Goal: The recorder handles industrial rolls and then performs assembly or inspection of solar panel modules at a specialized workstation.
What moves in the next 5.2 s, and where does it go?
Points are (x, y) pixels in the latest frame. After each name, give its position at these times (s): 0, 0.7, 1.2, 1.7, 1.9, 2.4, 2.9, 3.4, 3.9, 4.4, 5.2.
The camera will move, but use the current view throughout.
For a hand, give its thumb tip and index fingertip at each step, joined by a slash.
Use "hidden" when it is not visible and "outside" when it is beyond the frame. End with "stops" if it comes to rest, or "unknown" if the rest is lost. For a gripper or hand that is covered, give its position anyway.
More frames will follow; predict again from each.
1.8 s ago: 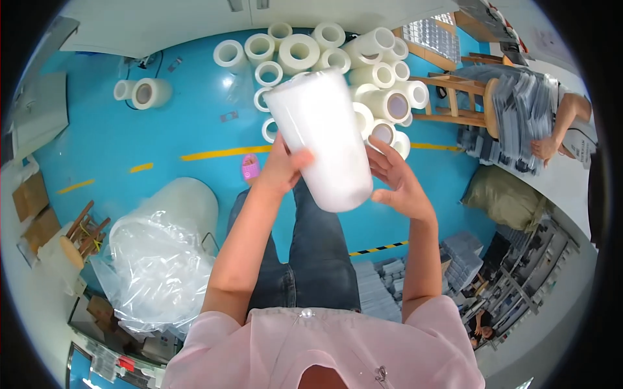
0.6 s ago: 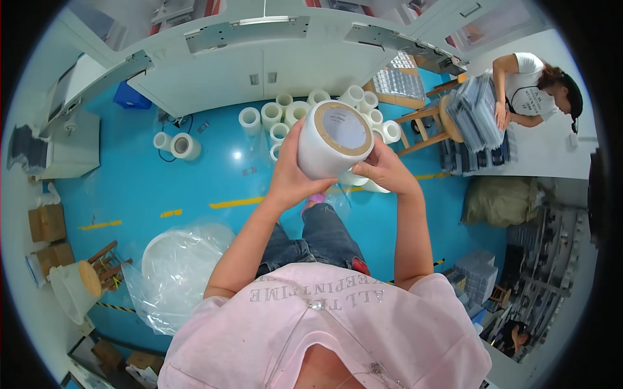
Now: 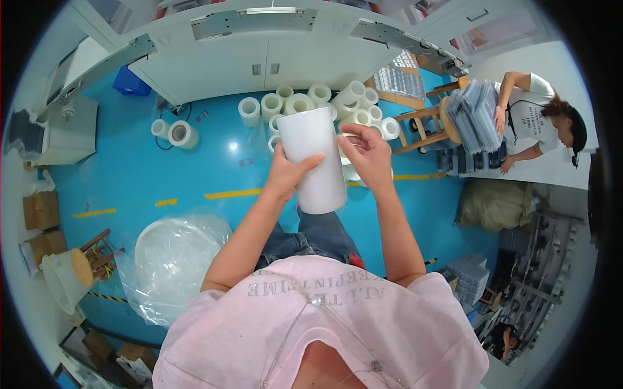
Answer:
white film roll with cardboard core: (313, 159) (307, 129) (314, 153) (315, 154) (316, 155) (322, 156) (325, 147) (340, 139) (341, 139) (332, 167) (319, 175)
left hand: (324, 159)/(300, 136) (324, 159)/(273, 128) (330, 160)/(286, 132) (334, 165)/(289, 134) (334, 164)/(292, 134) (339, 164)/(300, 133) (340, 170)/(300, 130) (348, 177)/(309, 126) (349, 178)/(309, 127) (302, 155)/(330, 150) (284, 163)/(329, 144)
right hand: (341, 140)/(343, 124) (346, 130)/(348, 126) (358, 113)/(350, 117) (346, 127)/(348, 131) (350, 129)/(350, 133) (358, 137)/(355, 140) (364, 145)/(360, 148) (377, 150)/(369, 157) (377, 150)/(370, 158) (424, 138)/(422, 157) (389, 146)/(368, 145)

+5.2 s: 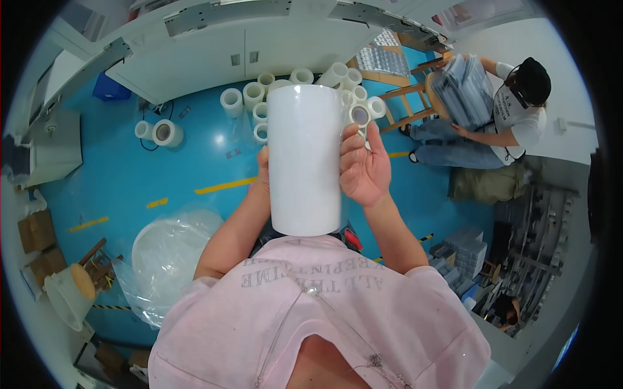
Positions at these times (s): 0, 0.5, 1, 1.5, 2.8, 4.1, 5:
white film roll with cardboard core: (306, 159) (299, 162) (299, 164) (315, 163) (325, 93) (316, 89) (316, 89)
left hand: (269, 150)/(314, 127) (265, 148)/(315, 132) (263, 158)/(305, 139) (314, 167)/(306, 138) (297, 236)/(289, 231) (264, 228)/(260, 223) (294, 213)/(291, 204)
right hand: (375, 124)/(353, 124) (404, 125)/(369, 125) (360, 145)/(357, 143) (354, 144)/(333, 144) (333, 100)/(335, 99) (316, 216)/(318, 214) (310, 244)/(306, 241)

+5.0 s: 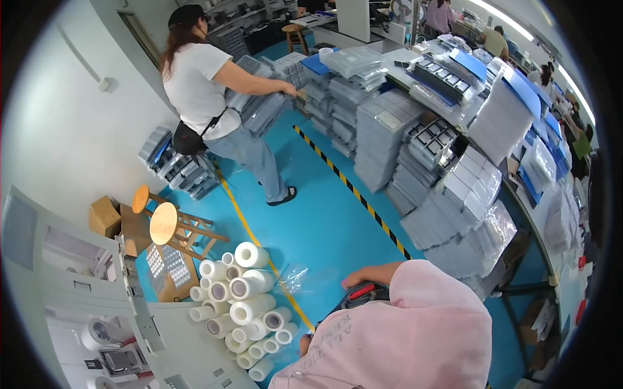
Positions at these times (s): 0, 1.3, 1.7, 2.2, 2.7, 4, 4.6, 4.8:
left hand: (313, 327)/(309, 327) (353, 224)/(349, 221) (423, 75)/(369, 5) (219, 23)/(131, 35) (253, 23)/(165, 23) (338, 260)/(329, 272) (300, 242)/(299, 248) (289, 247)/(290, 254)
right hand: (341, 289)/(342, 289) (380, 269)/(378, 270) (374, 277)/(374, 278) (368, 266)/(371, 267) (377, 267)/(380, 268) (361, 256)/(361, 259) (319, 228)/(322, 233) (307, 229)/(309, 230)

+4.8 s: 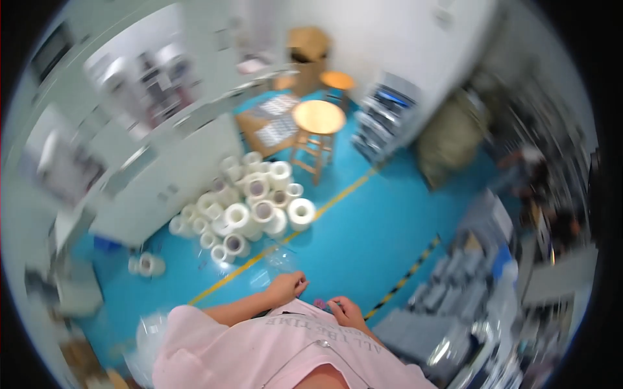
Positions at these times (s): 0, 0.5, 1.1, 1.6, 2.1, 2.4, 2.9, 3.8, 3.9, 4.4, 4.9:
left hand: (308, 285)/(302, 284) (316, 335)/(305, 340) (265, 351)/(263, 358) (269, 347)/(260, 348) (304, 343)/(292, 342) (269, 332)/(259, 332) (257, 335)/(250, 337) (277, 350)/(272, 353) (271, 350)/(265, 353) (233, 352)/(230, 355) (227, 341)/(224, 344)
right hand: (329, 304)/(328, 304) (319, 316)/(322, 310) (280, 342)/(282, 338) (283, 350)/(287, 346) (313, 339)/(315, 338) (317, 333)/(320, 333) (320, 354)/(320, 350) (293, 341)/(292, 347) (286, 347)/(287, 353) (244, 344)/(252, 338) (235, 350)/(240, 344)

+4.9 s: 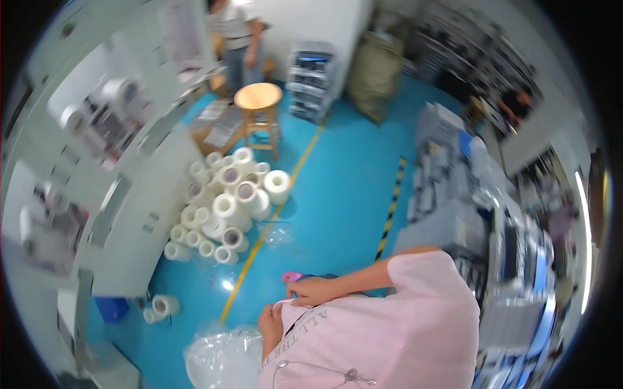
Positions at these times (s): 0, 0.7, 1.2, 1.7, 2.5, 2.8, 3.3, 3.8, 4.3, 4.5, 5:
left hand: (279, 304)/(278, 312) (264, 295)/(274, 303) (223, 295)/(236, 302) (175, 287)/(186, 294) (156, 332)/(165, 339) (177, 363)/(185, 364) (160, 387)/(166, 388) (86, 383)/(88, 385) unknown
right hand: (293, 304)/(294, 298) (257, 270)/(256, 267) (224, 280)/(222, 275) (188, 273)/(188, 271) (146, 318)/(148, 314) (141, 326)/(141, 324) (131, 357)/(130, 352) (81, 364)/(81, 362) (83, 370)/(83, 369) (82, 370)/(82, 368) unknown

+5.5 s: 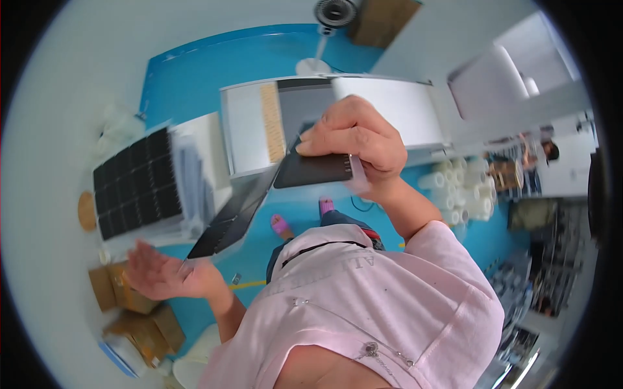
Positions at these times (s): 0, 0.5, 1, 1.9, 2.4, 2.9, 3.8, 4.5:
clear sheet of black square panels: (268, 190) (370, 157) (377, 146) (384, 118) stops
left hand: (186, 234)/(145, 257) (326, 169)/(323, 161) (337, 149)/(334, 151) (359, 118)/(351, 126) (355, 120)/(348, 127) (357, 120)/(350, 127) (376, 125)/(362, 104) (186, 191)/(158, 189)
right hand: (317, 154)/(307, 149) (416, 153)/(419, 146) (412, 143)/(417, 148) (402, 106)/(407, 109) (401, 106)/(405, 110) (402, 106)/(406, 109) (386, 110)/(390, 93) (356, 112)/(356, 92)

